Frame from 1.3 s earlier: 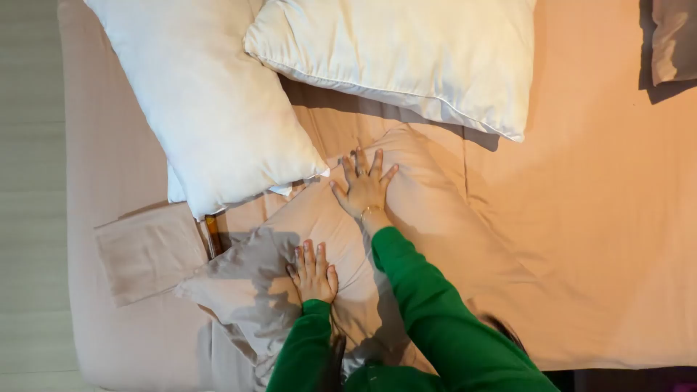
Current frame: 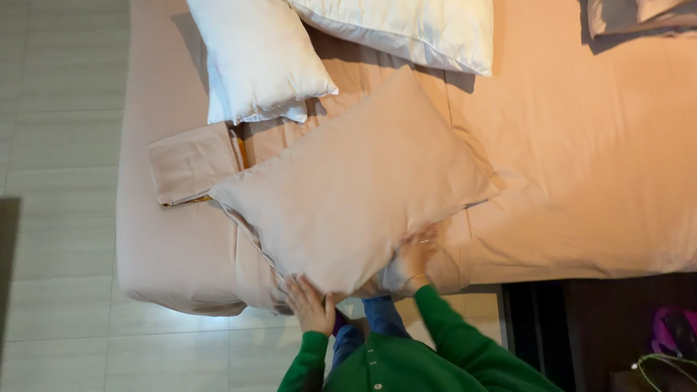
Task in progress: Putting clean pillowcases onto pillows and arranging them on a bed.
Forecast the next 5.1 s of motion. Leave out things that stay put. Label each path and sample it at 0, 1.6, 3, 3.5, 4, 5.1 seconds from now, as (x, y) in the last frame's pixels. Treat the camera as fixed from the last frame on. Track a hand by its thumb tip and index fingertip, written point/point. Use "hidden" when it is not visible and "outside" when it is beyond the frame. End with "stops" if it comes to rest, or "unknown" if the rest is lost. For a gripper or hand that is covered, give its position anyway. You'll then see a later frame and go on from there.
pillow in peach pillowcase: (354, 187) (354, 187) (337, 177) (346, 195) (396, 179) (349, 182)
left hand: (330, 296)/(295, 283) (339, 289)/(322, 267) (274, 133)/(257, 129) (274, 167)/(249, 183) (279, 232)/(260, 245) (344, 194)/(337, 175)
right hand: (403, 235)/(428, 223) (426, 239)/(433, 230) (346, 85)/(355, 78) (402, 95)/(416, 99) (507, 142)/(507, 130) (375, 188)/(378, 171)

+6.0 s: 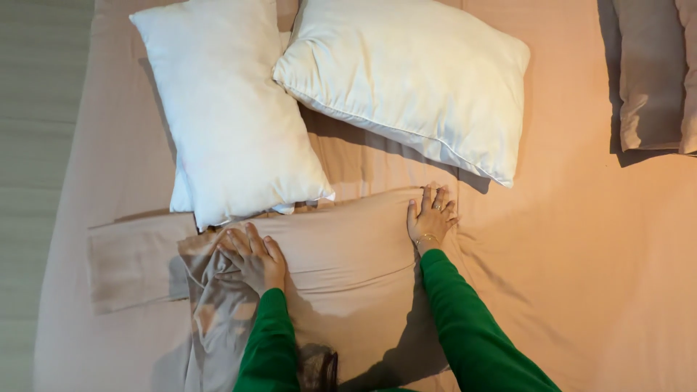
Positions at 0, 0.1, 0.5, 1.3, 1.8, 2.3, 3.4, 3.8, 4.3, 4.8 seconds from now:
left hand: (266, 237)/(248, 224) (265, 239)/(246, 226) (273, 262)/(250, 245) outside (337, 349)/(322, 323) (310, 353)/(287, 334) outside outside/(218, 389) (307, 291)/(285, 268) (264, 241)/(238, 229)
right hand: (411, 201)/(429, 185) (413, 200)/(431, 184) (425, 218)/(443, 200) (481, 351)/(501, 343) (390, 322)/(409, 301) (476, 331)/(489, 321) (422, 360)/(455, 352) outside (368, 250)/(379, 226) (407, 190)/(420, 177)

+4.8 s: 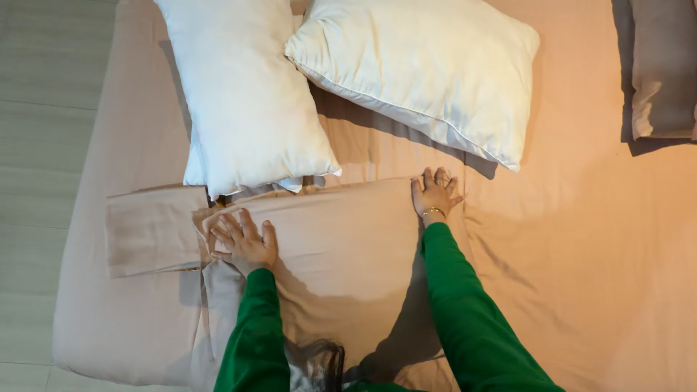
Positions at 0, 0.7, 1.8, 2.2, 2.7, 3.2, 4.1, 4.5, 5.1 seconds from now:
pillow in peach pillowcase: (343, 272) (343, 272) (357, 308) (358, 319) (355, 316) (355, 329) (365, 315) (365, 336) (366, 342)
left hand: (268, 223)/(242, 210) (276, 250)/(250, 234) outside (267, 354)/(278, 352) (268, 335)/(290, 327) (271, 357)/(295, 353) (286, 367)/(285, 359) (295, 370)/(312, 362) (291, 385)/(302, 388)
right hand: (413, 180)/(428, 169) (452, 215)/(468, 202) outside/(288, 391) outside outside outside outside outside outside/(319, 367)

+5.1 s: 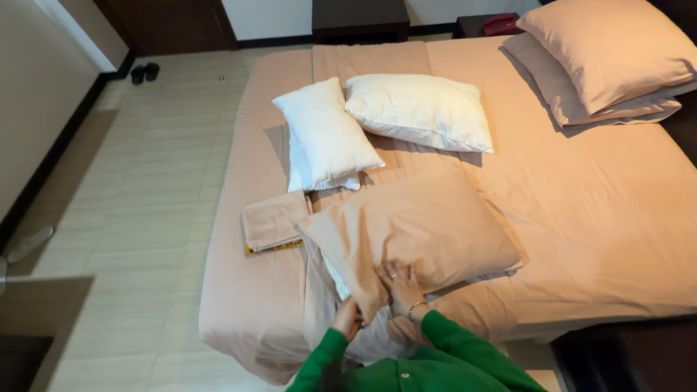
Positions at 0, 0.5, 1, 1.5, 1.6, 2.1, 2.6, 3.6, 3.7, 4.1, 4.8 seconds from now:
pillow in peach pillowcase: (412, 234) (410, 238) (418, 216) (480, 216) (488, 225) (478, 245) (466, 260) (452, 268) stops
left hand: (358, 293)/(367, 296) (332, 302)/(331, 307) (357, 219)/(357, 211) (422, 213)/(430, 199) (410, 232)/(419, 213) (436, 284)/(431, 289) (418, 290)/(406, 301) (369, 314)/(371, 312) (374, 310)/(369, 315) (383, 301)/(372, 312) (386, 274)/(370, 291)
right hand: (390, 292)/(380, 262) (408, 302)/(397, 280) (423, 260)/(438, 231) (467, 255)/(466, 240) (473, 258)/(477, 240) (472, 306)/(466, 295) (570, 281)/(569, 276) (543, 274)/(542, 279) (543, 275)/(542, 279) (536, 275)/(540, 271) (503, 253)/(496, 265)

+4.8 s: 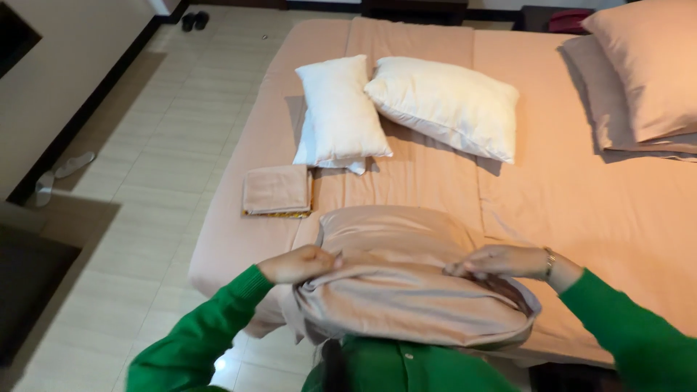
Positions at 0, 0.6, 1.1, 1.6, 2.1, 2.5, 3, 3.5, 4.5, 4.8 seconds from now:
pillow in peach pillowcase: (408, 278) (392, 271) (382, 266) (388, 267) (399, 268) (408, 273) (415, 262) (410, 253) (405, 263) (404, 265)
left hand: (338, 268)/(321, 281) (342, 256)/(325, 277) (341, 255)/(315, 273) (339, 252)/(335, 260) (345, 273)/(348, 247) (324, 277)/(340, 250) (322, 256)/(333, 229) (286, 242)/(297, 213) (312, 245)/(316, 239) (321, 248)/(334, 231)
right hand: (467, 273)/(460, 284) (350, 284)/(338, 288) (362, 294)/(351, 294) (376, 311)/(364, 305) (371, 282)/(358, 270) (445, 285)/(432, 261) (504, 324)/(515, 321) (480, 294)/(481, 289) (486, 288)/(476, 296) (459, 310)/(451, 301)

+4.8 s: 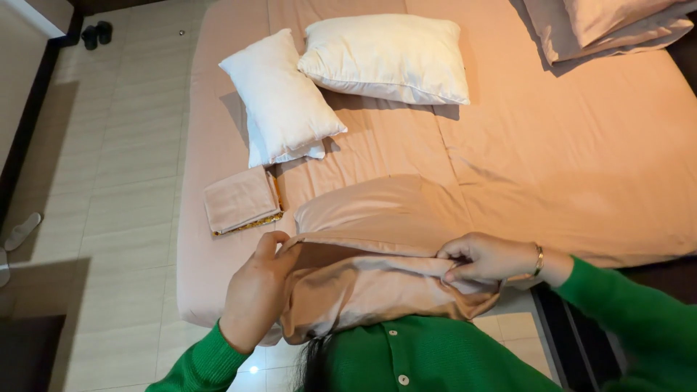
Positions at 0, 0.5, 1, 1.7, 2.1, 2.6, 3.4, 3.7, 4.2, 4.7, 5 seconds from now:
pillow in peach pillowcase: (381, 256) (392, 264) (392, 260) (387, 259) (391, 243) (387, 246) (390, 240) (389, 243) (381, 241) (338, 194) (344, 203)
left hand: (289, 270)/(298, 247) (317, 286)/(329, 266) (312, 308)/(324, 297) (318, 292)/(342, 250) (345, 311)/(373, 284) (396, 289)/(410, 258) (310, 308)/(323, 288) (318, 331)/(318, 314) (262, 282)/(271, 270) (212, 222)/(224, 212) (238, 250)/(221, 243)
right hand: (448, 281)/(438, 272) (347, 273)/(333, 269) (421, 246)/(406, 244) (452, 259)/(448, 257) (468, 241)/(460, 238) (491, 252)/(499, 262) (497, 264)/(496, 264) (511, 268)/(504, 266) (505, 197)/(488, 197) (469, 92)/(449, 101) (476, 96)/(465, 107)

